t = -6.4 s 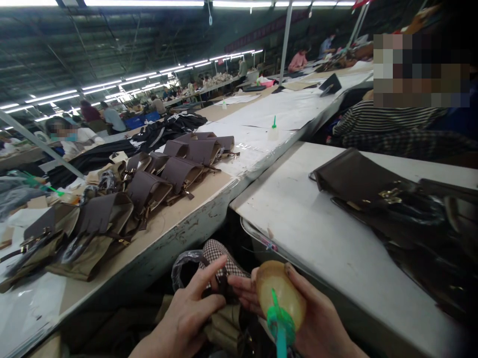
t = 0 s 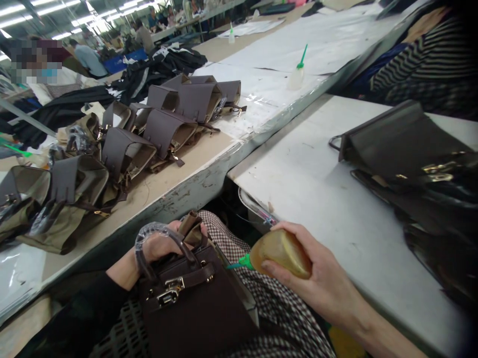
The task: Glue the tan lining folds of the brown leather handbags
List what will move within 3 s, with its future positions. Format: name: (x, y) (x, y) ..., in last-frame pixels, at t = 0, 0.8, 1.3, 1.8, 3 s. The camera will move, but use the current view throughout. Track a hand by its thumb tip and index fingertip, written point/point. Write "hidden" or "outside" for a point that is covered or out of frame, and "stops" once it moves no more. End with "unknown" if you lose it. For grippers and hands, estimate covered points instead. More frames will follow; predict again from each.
amber glue bottle with green nozzle: (278, 255) (297, 283) (308, 279) hidden (278, 262)
brown leather handbag with tan lining: (194, 298) (201, 309) (199, 325) (202, 301) (199, 307)
left hand: (195, 253)/(206, 234) (197, 262)/(208, 241) (181, 297)/(195, 272) (186, 309)/(194, 308) (185, 336)/(205, 339)
right hand: (266, 259)/(272, 231) (282, 288)/(285, 260) (300, 271)/(297, 259) unknown

